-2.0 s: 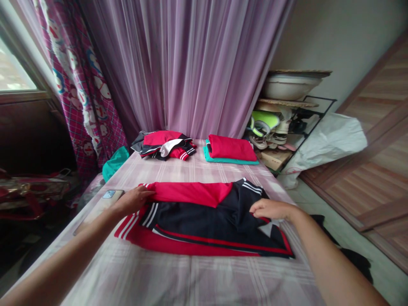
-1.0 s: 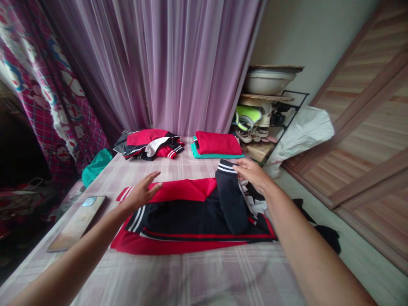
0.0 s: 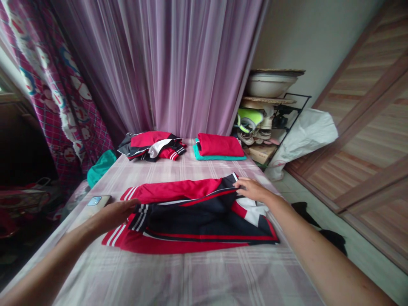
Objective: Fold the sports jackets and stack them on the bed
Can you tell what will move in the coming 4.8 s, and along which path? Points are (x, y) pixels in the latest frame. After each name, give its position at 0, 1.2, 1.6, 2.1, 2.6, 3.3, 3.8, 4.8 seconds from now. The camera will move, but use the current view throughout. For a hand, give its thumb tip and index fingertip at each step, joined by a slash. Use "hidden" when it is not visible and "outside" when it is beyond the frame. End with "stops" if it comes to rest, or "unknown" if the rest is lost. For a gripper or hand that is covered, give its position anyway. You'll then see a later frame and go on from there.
red and navy sports jacket: (194, 217) (195, 208) (195, 211) (192, 214) (190, 217) (193, 216) (190, 215) (189, 215)
left hand: (138, 209)/(139, 207) (133, 162)/(128, 157) (136, 171)/(133, 169) (151, 187)/(150, 180) (146, 188)/(141, 190) (167, 202)/(164, 189) (169, 201)/(165, 189) (149, 188)/(148, 185)
right hand: (240, 190)/(236, 190) (235, 177)/(234, 178) (235, 179)/(233, 179) (212, 181)/(209, 176) (230, 176)/(234, 177) (203, 194)/(204, 186) (197, 197)/(198, 186) (244, 198)/(245, 195)

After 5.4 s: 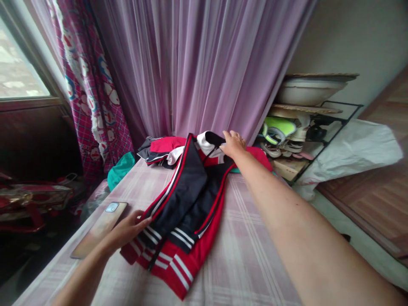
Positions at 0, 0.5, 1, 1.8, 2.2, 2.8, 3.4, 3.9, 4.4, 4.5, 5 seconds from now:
red and navy sports jacket: (186, 200) (187, 206) (206, 223) (206, 232) (205, 221) (208, 229) (206, 234) (208, 230) (204, 198) (204, 197) (206, 241)
left hand: (150, 217)/(146, 219) (157, 226)/(152, 226) (182, 259)/(176, 231) (187, 192)/(187, 185) (195, 179)/(188, 171) (187, 237)/(193, 221) (161, 294)/(178, 267) (173, 279)/(180, 263) (182, 192)/(177, 192) (180, 202)/(173, 194) (168, 250)/(163, 233)
right hand: (220, 147)/(222, 137) (204, 228)/(214, 208) (239, 244)/(237, 220) (228, 189)/(228, 181) (213, 177)/(217, 170) (230, 229)/(224, 215) (265, 304)/(239, 282) (248, 272)/(236, 262) (231, 197)/(233, 193) (231, 211)/(237, 202) (243, 266)/(240, 251)

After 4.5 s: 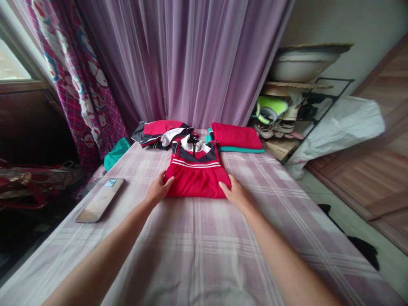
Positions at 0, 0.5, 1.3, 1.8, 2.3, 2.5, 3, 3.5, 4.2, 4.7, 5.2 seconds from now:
red and navy sports jacket: (196, 172) (198, 206) (198, 200) (196, 201) (197, 203) (198, 204) (198, 202) (199, 204) (198, 200) (199, 203) (199, 205)
left hand: (174, 176)/(168, 171) (164, 213)/(160, 202) (167, 194)/(162, 185) (192, 203)/(191, 189) (157, 207)/(160, 194) (152, 209)/(157, 206) (157, 212)/(159, 209) (161, 209)/(161, 208) (161, 207)/(162, 208) (182, 209)/(181, 192) (163, 239)/(167, 212)
right hand: (221, 181)/(228, 175) (230, 222)/(228, 212) (225, 187)/(227, 180) (208, 211)/(207, 196) (233, 210)/(226, 198) (242, 209)/(235, 206) (237, 210)/(232, 211) (239, 208)/(234, 210) (243, 207)/(242, 208) (217, 209)/(215, 194) (237, 246)/(230, 215)

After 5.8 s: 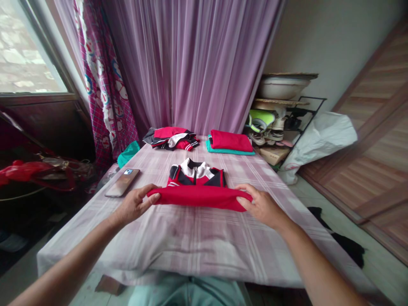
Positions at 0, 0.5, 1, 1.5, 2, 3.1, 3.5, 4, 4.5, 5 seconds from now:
right hand: (238, 197)/(232, 189) (220, 171)/(224, 165) (201, 170)/(201, 163) (215, 176)/(217, 171) (215, 176)/(216, 170) (196, 186)/(197, 177) stops

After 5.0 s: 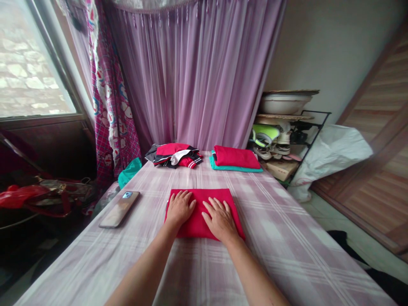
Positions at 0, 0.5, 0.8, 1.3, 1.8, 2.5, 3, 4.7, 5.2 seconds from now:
red and navy sports jacket: (203, 212) (201, 213) (201, 212) (202, 215) (202, 215) (203, 215) (204, 214) (236, 152) (237, 151)
left hand: (194, 200)/(192, 193) (194, 200)/(193, 193) (195, 201)/(193, 193) (187, 204)/(187, 196) (174, 209)/(175, 200) (168, 214)/(167, 214) (170, 213)/(169, 215) unknown
right hand: (204, 212)/(203, 201) (204, 213)/(203, 202) (205, 199)/(204, 191) (216, 209)/(214, 200) (230, 214)/(226, 205) (239, 216)/(238, 217) (235, 216)/(236, 217) (248, 156)/(250, 153) (229, 175)/(229, 171)

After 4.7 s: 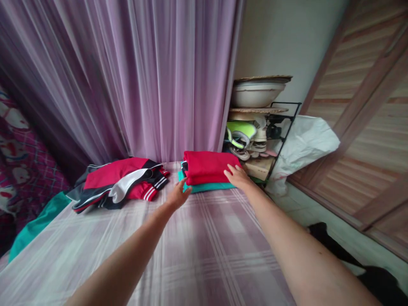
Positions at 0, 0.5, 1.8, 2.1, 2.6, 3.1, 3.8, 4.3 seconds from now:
red and navy sports jacket: (121, 181) (121, 181) (124, 180) (125, 192) (129, 236) (140, 262) (183, 246) (180, 241)
right hand: (227, 168)/(230, 163) (207, 205)/(206, 196) (206, 219)/(201, 218) (206, 218)/(201, 217) (184, 268)/(175, 240) outside (256, 284)/(247, 251) outside/(223, 261)

